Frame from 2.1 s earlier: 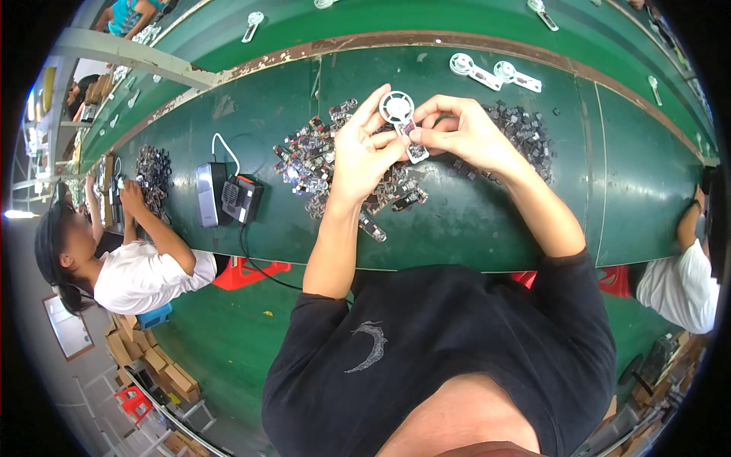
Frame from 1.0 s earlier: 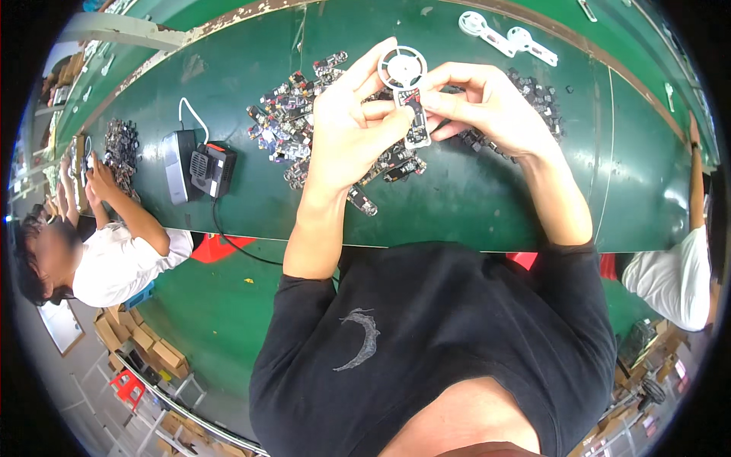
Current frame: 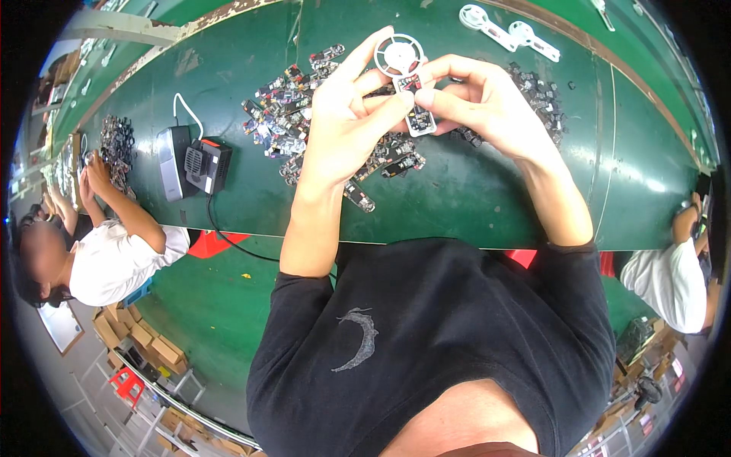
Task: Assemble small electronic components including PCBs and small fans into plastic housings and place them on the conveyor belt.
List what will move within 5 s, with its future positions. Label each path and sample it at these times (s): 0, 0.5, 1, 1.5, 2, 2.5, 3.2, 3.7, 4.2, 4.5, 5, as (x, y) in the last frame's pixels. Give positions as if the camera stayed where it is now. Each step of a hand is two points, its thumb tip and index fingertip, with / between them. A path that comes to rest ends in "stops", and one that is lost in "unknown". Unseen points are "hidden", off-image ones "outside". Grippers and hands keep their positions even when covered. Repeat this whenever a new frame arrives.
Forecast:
white plastic fan housing: (405, 80) (410, 77) (408, 67) (417, 67) outside outside hidden hidden hidden hidden hidden
white plastic fan housing: hidden hidden hidden outside outside outside (412, 65) (405, 60) (496, 83) (499, 85) (448, 96)
small black circuit board: hidden hidden hidden hidden hidden hidden hidden hidden (385, 79) (381, 62) (420, 71)
left hand: (411, 96)/(386, 35) (408, 97)/(386, 37) (409, 93)/(378, 35) (418, 95)/(403, 43) (384, 74)/(374, 36) (373, 71)/(370, 41) (404, 76)/(382, 27) (382, 64)/(368, 32) (391, 86)/(387, 68) (383, 61)/(382, 43) (415, 87)/(413, 57)
right hand: (422, 99)/(413, 86) (424, 98)/(411, 89) (424, 89)/(416, 75) (423, 83)/(420, 74) outside outside (437, 84)/(419, 68) (416, 48)/(408, 44) (468, 58)/(445, 44) (470, 68)/(452, 48) (441, 84)/(436, 65)

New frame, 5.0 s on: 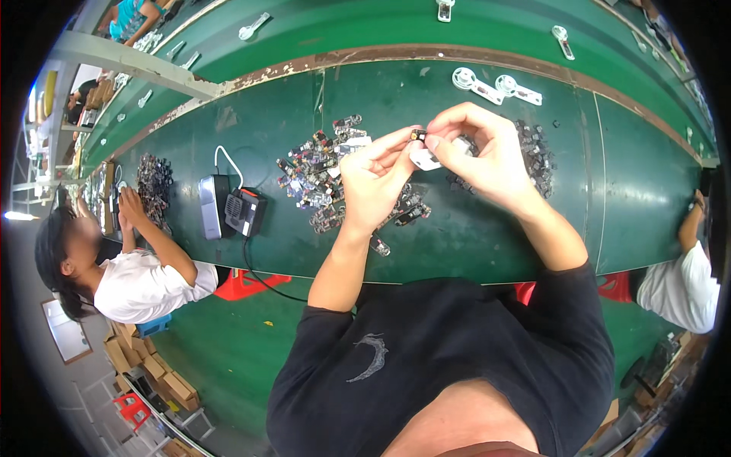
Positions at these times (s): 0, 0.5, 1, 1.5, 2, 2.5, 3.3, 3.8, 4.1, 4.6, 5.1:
white plastic fan housing: (432, 157) (425, 165) (436, 154) (387, 118) (402, 119) (417, 115) (422, 119) (419, 117) (420, 122) (424, 137) (398, 125)
small black circuit board: (418, 136) (420, 137) (419, 132) (372, 116) (390, 123) (408, 132) (412, 135) (409, 133) (415, 140) (421, 127) hidden
small black plastic cap: hidden hidden hidden hidden hidden (423, 136) (413, 134) (409, 132) hidden hidden hidden
left hand: (416, 150)/(413, 124) (415, 156)/(413, 128) (412, 151)/(413, 124) (370, 125)/(371, 105) (392, 134)/(388, 105) (418, 147)/(409, 114) (415, 150)/(409, 118) (410, 145)/(408, 121) (412, 147)/(411, 127) (415, 144)/(410, 118) (380, 131)/(390, 115)
right hand: (433, 146)/(429, 131) (430, 154)/(435, 142) (430, 139)/(434, 130) (450, 150)/(450, 139) (450, 156)/(448, 150) (437, 136)/(422, 128) (425, 142)/(424, 128) (423, 141)/(419, 129) (426, 143)/(420, 134) (436, 134)/(435, 123) (434, 145)/(434, 138)

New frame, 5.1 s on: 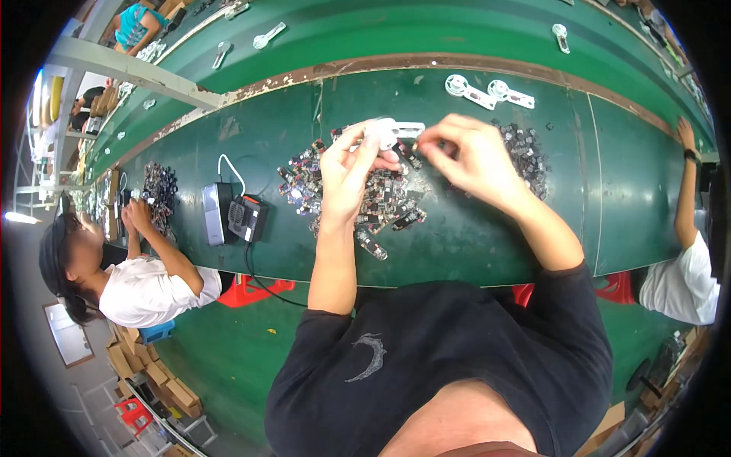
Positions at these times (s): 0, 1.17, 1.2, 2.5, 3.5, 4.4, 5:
white plastic fan housing: (393, 131) (392, 144) (391, 144) (386, 144) (496, 31) stops
white plastic fan housing: (268, 35) (268, 35) (268, 35) (268, 35) (354, 15) (381, 109) (412, 146)
small black circuit board: hidden hidden hidden hidden hidden (374, 144) (397, 155)
left hand: (376, 138)/(385, 122) (395, 148)/(374, 109) (394, 148)/(375, 110) (410, 159)/(385, 113) (380, 149)/(366, 129) (371, 131)/(378, 125) (377, 130)/(397, 129)
right hand: (429, 150)/(428, 143) (415, 162)/(412, 151) (414, 160)/(412, 150) (412, 151)/(406, 127) (374, 11)/(364, 2) (417, 114)/(413, 113) (427, 147)/(416, 141)

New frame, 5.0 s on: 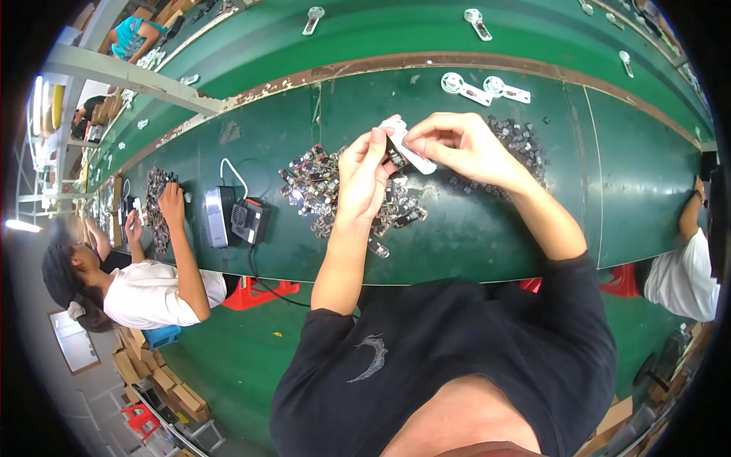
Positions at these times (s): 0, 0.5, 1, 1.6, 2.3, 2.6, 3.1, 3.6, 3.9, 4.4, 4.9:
white plastic fan housing: (405, 144) (405, 159) (405, 176) (398, 155) (405, 168) (395, 168) (409, 160) (392, 160) (389, 158) (402, 159) (386, 132)
small black circuit board: (393, 154) (398, 160) (403, 171) (380, 159) (389, 152) (395, 153) (383, 151) (410, 139) (410, 141) (414, 145) (382, 135)
left hand: (373, 130)/(392, 129) (375, 132)/(401, 138) (387, 142)/(411, 152) (370, 135)/(379, 131) (402, 158)/(403, 149) (403, 158)/(405, 157) (387, 156)/(386, 133) (405, 158)/(401, 132) (407, 161)/(403, 135) (404, 163)/(409, 137) (390, 146)/(391, 127)
right hand: (422, 145)/(411, 139) (430, 168)/(417, 162) (437, 200)/(433, 189) (429, 156)/(420, 150) (419, 161)/(411, 152) (418, 165)/(411, 152) (422, 155)/(410, 148) (416, 152)/(419, 134) (417, 154)/(422, 137) (423, 158)/(430, 151) (443, 97)/(439, 89)

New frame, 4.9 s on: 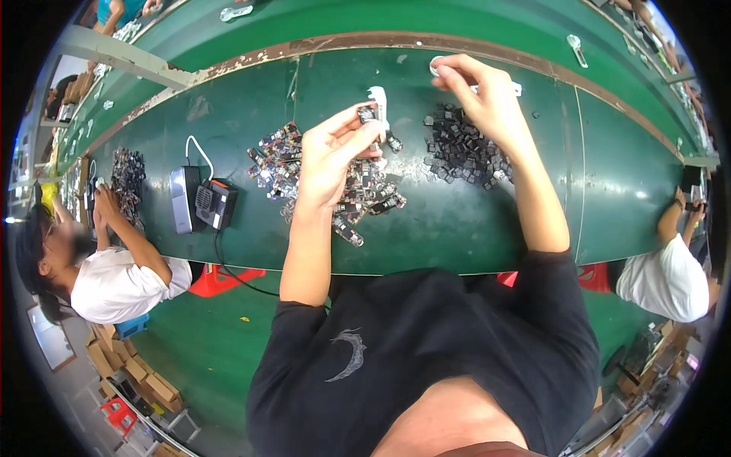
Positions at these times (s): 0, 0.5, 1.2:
white plastic fan housing: (379, 112) (360, 102) (390, 109)
small black circuit board: (367, 115) (355, 107) (385, 117)
small black plastic cap: (428, 120) (432, 121) (421, 136)
left hand: (375, 128)/(376, 107) (364, 117)/(361, 97) (386, 132)/(385, 101)
right hand: (437, 81)/(432, 72) (442, 127)/(437, 118) (430, 132)/(420, 130)

